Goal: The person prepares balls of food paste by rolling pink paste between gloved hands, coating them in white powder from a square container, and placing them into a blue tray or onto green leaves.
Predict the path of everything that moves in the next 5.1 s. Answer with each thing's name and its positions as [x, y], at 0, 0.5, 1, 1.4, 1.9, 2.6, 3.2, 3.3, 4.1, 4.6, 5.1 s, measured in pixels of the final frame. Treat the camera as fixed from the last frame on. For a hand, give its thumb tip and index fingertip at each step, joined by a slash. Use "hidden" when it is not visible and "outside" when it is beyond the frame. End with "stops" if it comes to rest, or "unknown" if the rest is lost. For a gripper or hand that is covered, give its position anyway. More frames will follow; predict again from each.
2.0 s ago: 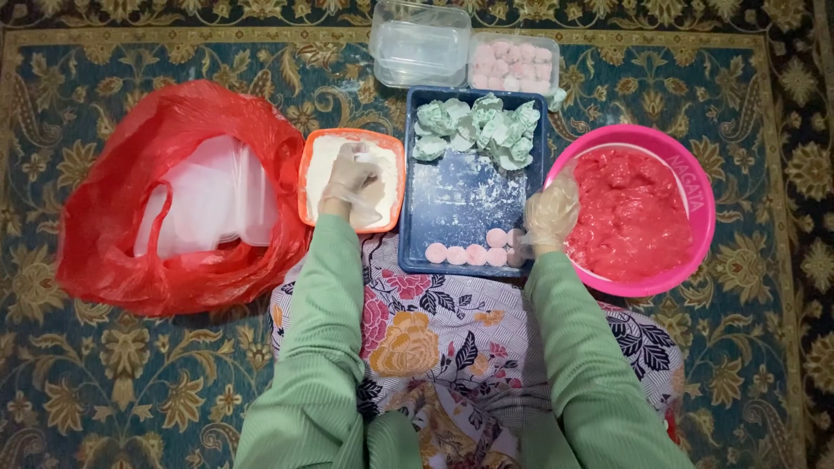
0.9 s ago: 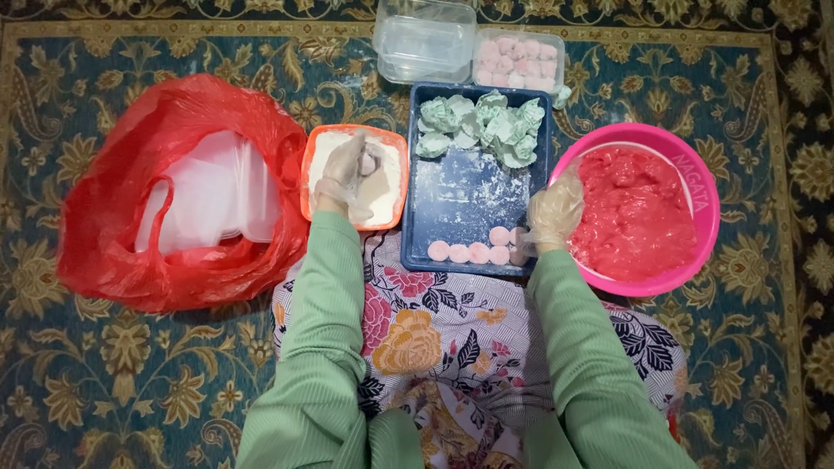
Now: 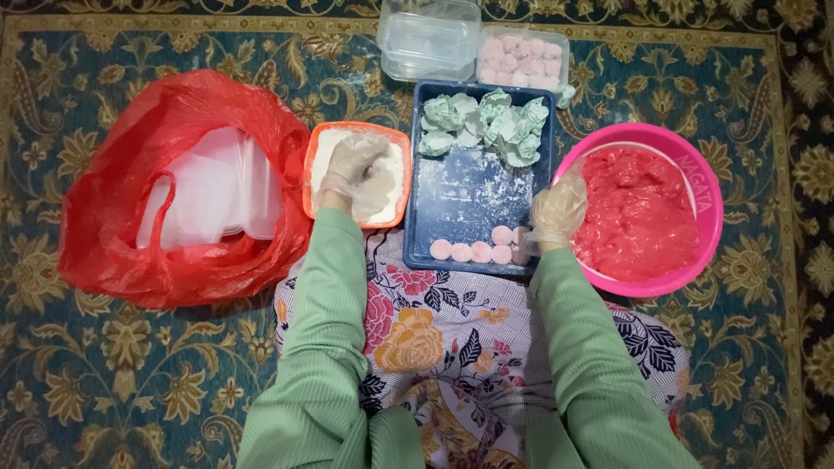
left hand: [387, 147]/[376, 141] [368, 133]/[371, 143] [348, 114]/[370, 144] [384, 138]/[378, 137] [373, 131]/[376, 129] [377, 133]/[361, 146] [370, 130]/[367, 139] [342, 109]/[363, 142] [371, 144]/[372, 132] [402, 160]/[394, 165] [486, 218]/[481, 219]

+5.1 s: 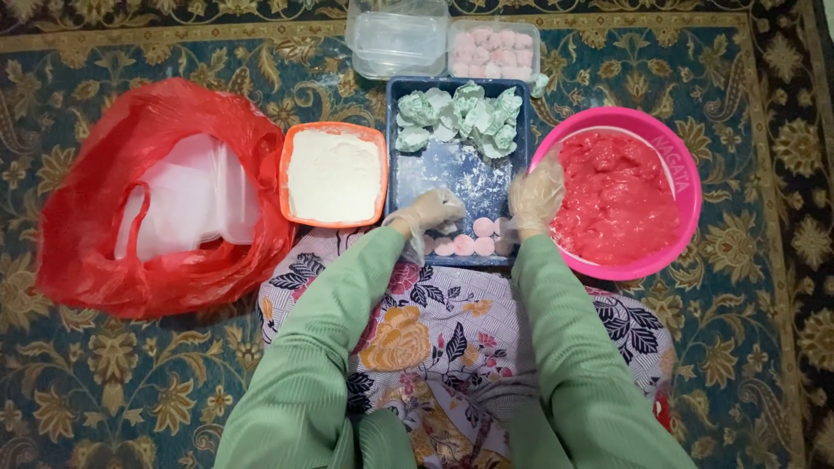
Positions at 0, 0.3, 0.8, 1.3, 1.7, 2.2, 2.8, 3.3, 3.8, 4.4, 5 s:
left hand: [466, 214]/[462, 215] [462, 183]/[466, 195] [433, 162]/[464, 164] [476, 188]/[508, 189] [418, 164]/[450, 158] [454, 190]/[467, 157] [442, 172]/[477, 144] [411, 156]/[453, 142] [459, 177]/[463, 158] [429, 165]/[465, 143] [416, 145]/[448, 128]
right hand: [528, 171]/[553, 147] [518, 166]/[545, 136] [443, 209]/[452, 171] [477, 181]/[480, 145] [435, 212]/[432, 185] [473, 171]/[479, 138] [435, 198]/[429, 169] [431, 202]/[423, 179] [473, 166]/[468, 142] [436, 192]/[432, 163] [426, 218]/[414, 191]

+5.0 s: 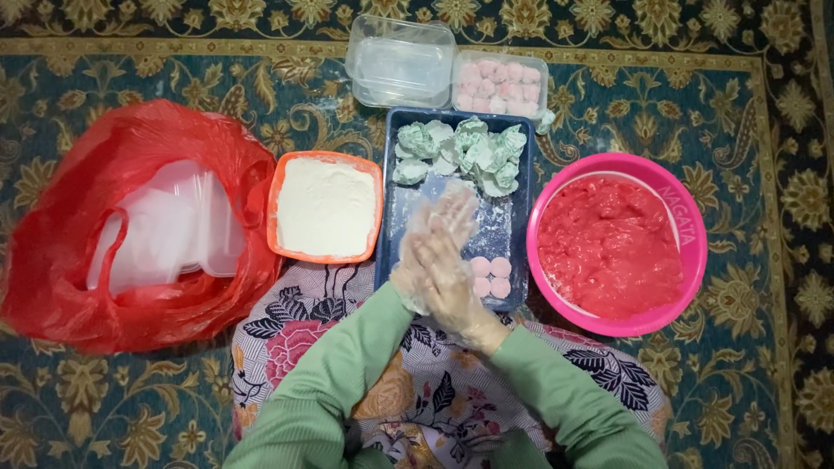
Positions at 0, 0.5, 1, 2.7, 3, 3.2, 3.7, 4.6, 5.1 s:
left hand: [414, 186]/[449, 170] [418, 197]/[450, 183] [443, 216]/[449, 190] [468, 245]/[472, 219] [464, 222]/[470, 196] [474, 228]/[476, 197] [489, 240]/[494, 210] [462, 219]/[464, 187] [443, 301]/[438, 220]
right hand: [420, 271]/[409, 239] [448, 230]/[450, 198] [451, 235]/[450, 200] [482, 215]/[466, 191] [438, 235]/[423, 218] [486, 228]/[462, 203] [484, 237]/[462, 216] [459, 239]/[448, 207] [484, 268]/[482, 233]

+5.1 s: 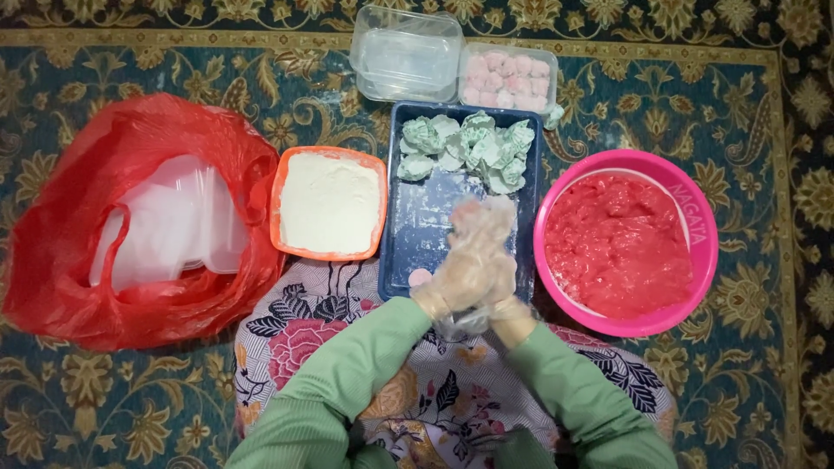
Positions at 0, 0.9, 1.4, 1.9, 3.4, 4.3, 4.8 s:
lump of reddish-pink paste: hidden hidden hidden hidden [552, 240] [499, 233] [482, 217]
left hand: [451, 299]/[447, 217] [472, 275]/[475, 279] [469, 277]/[470, 271] [541, 287]/[547, 278] [491, 253]/[497, 246] [484, 221]/[482, 223] [482, 216]/[469, 215]
right hand: [492, 265]/[490, 229] [574, 198]/[581, 181] [604, 217]/[604, 205] [563, 208]/[575, 186] [554, 249]/[550, 233] [515, 234]/[544, 203] [524, 226]/[523, 202]

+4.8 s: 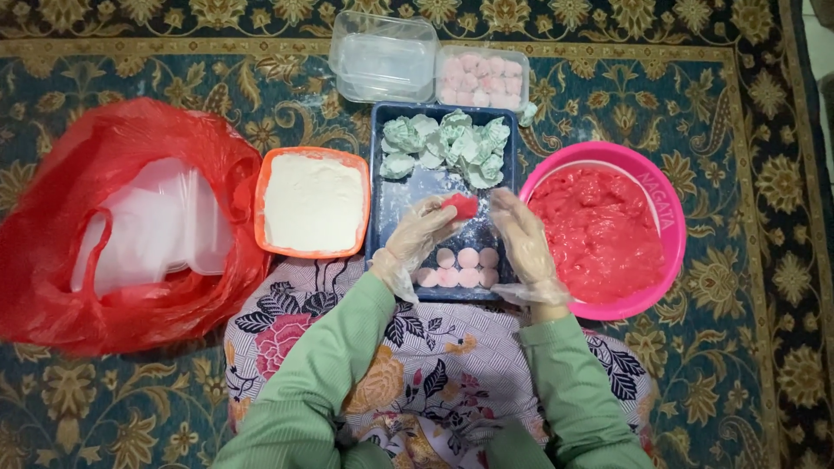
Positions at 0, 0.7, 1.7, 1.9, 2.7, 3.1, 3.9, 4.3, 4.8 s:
left hand: [459, 205]/[448, 205] [443, 188]/[438, 194] [467, 217]/[456, 217] [467, 210]/[456, 211] [453, 196]/[452, 199] [469, 211]/[461, 211] [445, 194]/[441, 196] [468, 210]/[460, 204] [466, 205]/[463, 206]
right hand: [499, 212]/[498, 190] [487, 204]/[493, 196] [458, 220]/[467, 208] [469, 214]/[482, 201] [458, 215]/[464, 197] [457, 222]/[467, 205] [490, 202]/[496, 195] [460, 212]/[470, 197] [450, 226]/[459, 201]

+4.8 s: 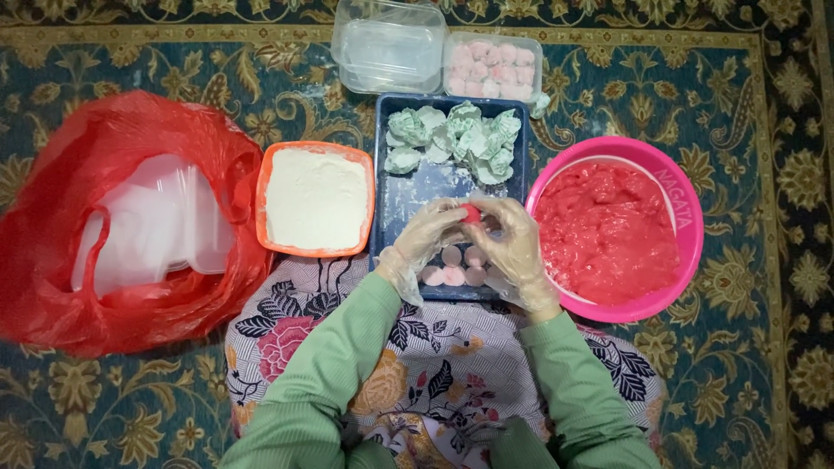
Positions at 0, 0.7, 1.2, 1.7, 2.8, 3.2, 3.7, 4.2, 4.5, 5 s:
left hand: [476, 206]/[473, 207] [460, 196]/[455, 200] [474, 200]/[467, 200] [470, 207]/[463, 206] [483, 218]/[473, 213] [475, 218]/[465, 204] [475, 218]/[461, 212] [471, 205]/[460, 208] [464, 202]/[457, 206] [464, 200]/[456, 205]
right hand: [459, 228]/[469, 201] [489, 214]/[500, 207] [495, 205]/[503, 179] [497, 200]/[494, 178] [489, 204]/[501, 191] [461, 219]/[479, 192] [463, 218]/[474, 207] [495, 201]/[502, 196] [488, 202]/[496, 193] [478, 203]/[483, 195]

